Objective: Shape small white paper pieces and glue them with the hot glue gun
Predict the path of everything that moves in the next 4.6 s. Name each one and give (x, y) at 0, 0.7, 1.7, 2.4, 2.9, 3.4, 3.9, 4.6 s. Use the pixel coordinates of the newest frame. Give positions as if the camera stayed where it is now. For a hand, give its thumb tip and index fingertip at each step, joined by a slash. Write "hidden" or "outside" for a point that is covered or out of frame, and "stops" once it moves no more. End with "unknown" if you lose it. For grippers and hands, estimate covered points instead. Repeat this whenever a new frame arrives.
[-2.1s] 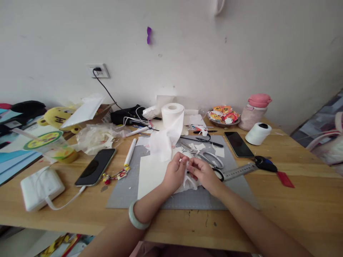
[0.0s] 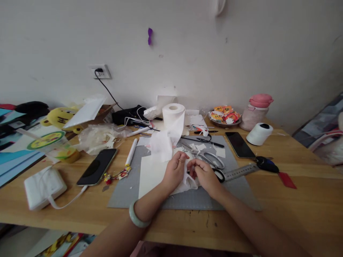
left hand: (184, 154)/(187, 160) (185, 154)/(187, 159) (186, 153)/(190, 159) (188, 157)/(187, 165) (185, 153)/(184, 160) (192, 158)/(190, 166) (187, 154)/(185, 162) (189, 158)/(188, 164)
right hand: (194, 169)/(188, 168) (186, 164)/(186, 168) (190, 161)/(192, 170) (188, 163)/(191, 172) (192, 160)/(191, 168) (190, 163)/(191, 170) (195, 159)/(196, 168) (187, 166)/(187, 171)

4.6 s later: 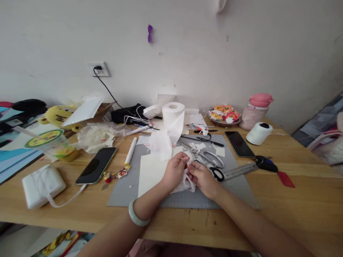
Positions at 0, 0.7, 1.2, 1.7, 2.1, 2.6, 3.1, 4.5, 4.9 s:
left hand: (189, 157)/(188, 163) (186, 153)/(188, 158) (184, 152)/(187, 156) (186, 153)/(190, 158) (189, 154)/(188, 161) (186, 152)/(187, 160) (186, 152)/(188, 159) (184, 152)/(188, 157) (179, 149)/(183, 152)

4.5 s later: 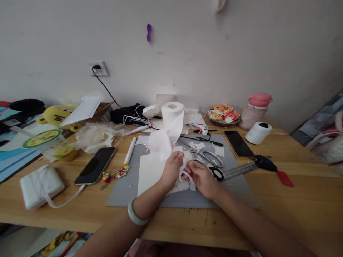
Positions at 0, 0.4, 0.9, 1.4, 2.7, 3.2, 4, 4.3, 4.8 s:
twisted white tissue paper strip: (183, 171) (183, 168) (182, 168) (186, 167) (181, 169) (177, 170) (187, 162) stops
left hand: (184, 152)/(188, 156) (179, 149)/(183, 152) (181, 150)/(183, 151) (189, 154)/(192, 161) (191, 156)/(188, 162) (182, 148)/(187, 155) (188, 154)/(184, 156) (187, 154)/(189, 154) (189, 160)/(190, 150)
right hand: (189, 163)/(191, 169) (186, 162)/(188, 168) (181, 168)/(187, 172) (185, 164)/(187, 171) (191, 162)/(192, 167) (206, 146)/(208, 151) (192, 158)/(193, 161) stops

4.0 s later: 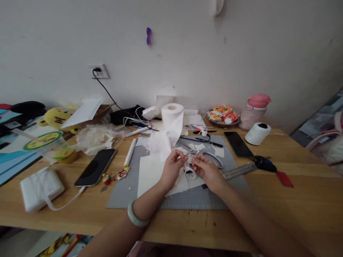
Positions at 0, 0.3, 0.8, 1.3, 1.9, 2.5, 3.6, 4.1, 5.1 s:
left hand: (187, 155)/(184, 158) (187, 155)/(189, 155) (189, 161)/(190, 151) (189, 159)/(187, 160) (188, 161)/(192, 151) (193, 164)/(196, 154) (194, 166)/(197, 151) (194, 166)/(195, 154) (194, 167)/(197, 154)
right hand: (192, 159)/(193, 162) (192, 159)/(192, 162) (191, 159)/(193, 160) (192, 158)/(192, 160) (192, 158)/(193, 162) (190, 163)/(193, 168) (193, 166)/(194, 168) (196, 158)/(196, 162) (194, 161)/(194, 166)

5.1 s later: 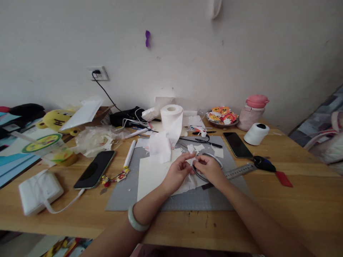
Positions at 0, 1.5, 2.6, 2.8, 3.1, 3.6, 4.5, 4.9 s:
left hand: (194, 168)/(196, 155) (194, 169)/(196, 154) (195, 169)/(197, 153) (195, 169)/(197, 153) (194, 170)/(197, 153) (190, 176)/(197, 153) (189, 164)/(192, 154) (190, 169)/(194, 152)
right hand: (194, 162)/(194, 166) (197, 161)/(196, 162) (197, 158)/(197, 160) (195, 161)/(194, 164) (199, 156)/(197, 159) (200, 157)/(199, 159) (196, 163)/(196, 164) (193, 161)/(193, 164)

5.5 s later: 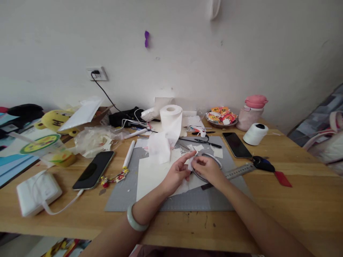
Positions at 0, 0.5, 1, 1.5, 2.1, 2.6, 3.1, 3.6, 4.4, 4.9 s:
twisted white tissue paper strip: (190, 164) (190, 165) (191, 164) (192, 165) (192, 163) (193, 163) (199, 157) (195, 163) stops
left hand: (192, 173)/(196, 152) (191, 175)/(196, 152) (190, 177)/(197, 152) (190, 176)/(195, 151) (190, 175)/(196, 153) (191, 174)/(197, 153) (193, 168)/(198, 159) (196, 163)/(190, 163) (193, 164)/(190, 163) (193, 167)/(196, 161)
right hand: (193, 162)/(194, 167) (193, 163)/(194, 167) (194, 162)/(195, 166) (196, 160)/(199, 165) (202, 154)/(202, 159) (199, 159)/(199, 162) (205, 151)/(204, 155) (196, 158)/(196, 161) (197, 159)/(195, 161) (200, 158)/(198, 160)

